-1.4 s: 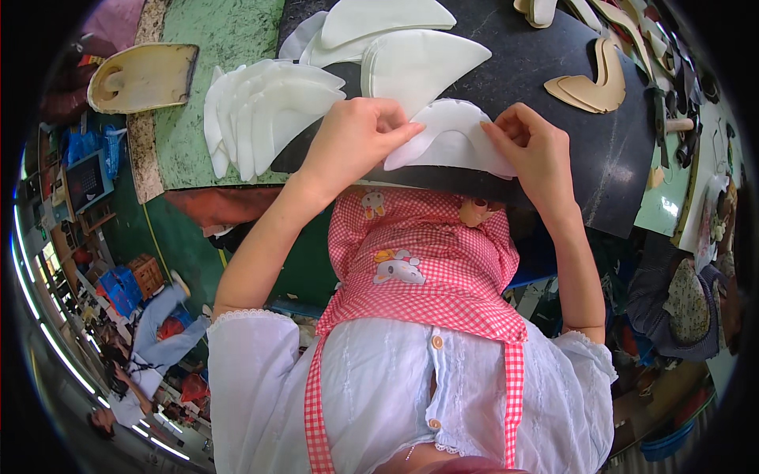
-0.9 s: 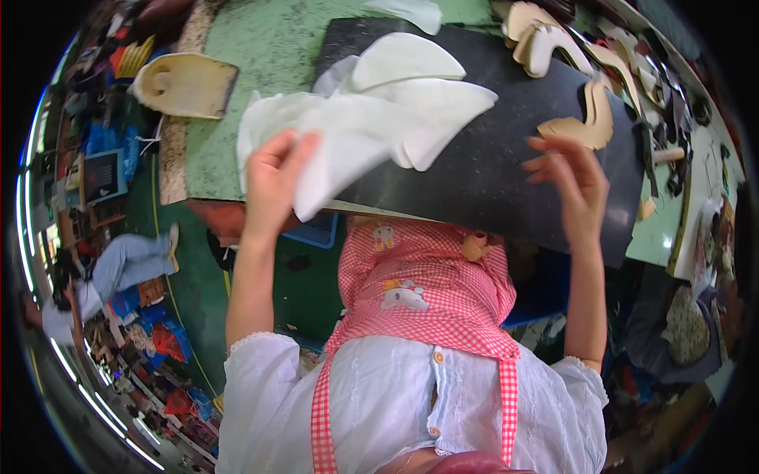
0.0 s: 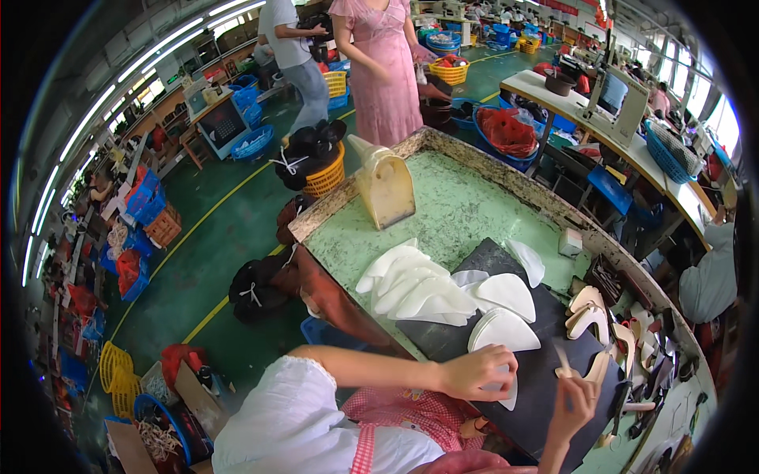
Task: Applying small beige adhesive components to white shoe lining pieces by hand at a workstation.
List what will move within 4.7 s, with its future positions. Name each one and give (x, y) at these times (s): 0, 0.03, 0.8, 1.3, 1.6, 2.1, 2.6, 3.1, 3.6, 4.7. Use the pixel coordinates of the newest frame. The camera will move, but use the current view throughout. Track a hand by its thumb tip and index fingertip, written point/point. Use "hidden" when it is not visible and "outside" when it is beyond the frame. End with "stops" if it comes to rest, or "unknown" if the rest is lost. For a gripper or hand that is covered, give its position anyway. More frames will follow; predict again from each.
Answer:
white fan-shaped shoe lining: (504, 382) (504, 382) (488, 374) (488, 374) (488, 374) (488, 374) (488, 374) (488, 374) (482, 383) (494, 367)
curved beige-backed adhesive strip: (566, 364) (553, 364) (536, 349) (488, 427) (487, 415) (476, 404) (476, 412) (501, 399) (496, 366) (514, 370)
left hand: (502, 396)/(502, 390) (514, 394)/(506, 388) (532, 407)/(522, 395) (456, 399)/(480, 417) (456, 400)/(475, 416) (435, 391)/(457, 411) (433, 399)/(460, 417) (476, 349)/(483, 391) (473, 362)/(463, 363) (503, 390)/(484, 383)
right hand: (562, 384)/(565, 380) (552, 384)/(556, 381) (531, 403)/(535, 398) (544, 424)/(543, 425) (508, 444)/(527, 416) (534, 425)/(541, 422) (502, 461)/(519, 445) (514, 418)/(518, 420) (511, 377)/(514, 379) (559, 373)/(570, 367)

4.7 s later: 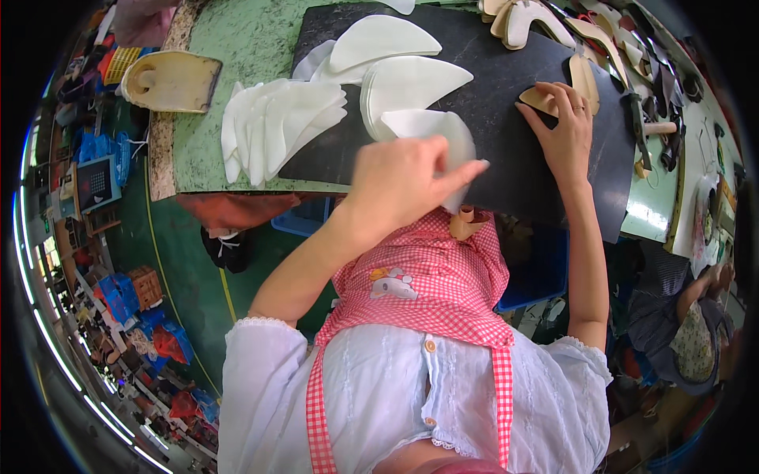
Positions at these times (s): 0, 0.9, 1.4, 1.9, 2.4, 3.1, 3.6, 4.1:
white fan-shaped shoe lining: (436, 136) (440, 165) (446, 152) stops
curved beige-backed adhesive strip: (581, 97) (565, 86) (472, 113) (475, 114) (478, 234) (442, 242) (464, 155) (455, 149)
left hand: (459, 168)/(429, 171) (502, 179)/(494, 166) (511, 159)/(501, 158) (541, 183)/(500, 183) (402, 224)/(452, 228) (374, 232)/(421, 245) (394, 76)/(437, 162) (428, 136)/(409, 144)
right hand: (532, 104)/(542, 91) (589, 114)/(597, 106) (528, 156)/(527, 145) (532, 172)/(537, 163) (574, 183)/(572, 186) (539, 262)/(552, 213) (489, 184)/(494, 183) (484, 165)/(492, 168)

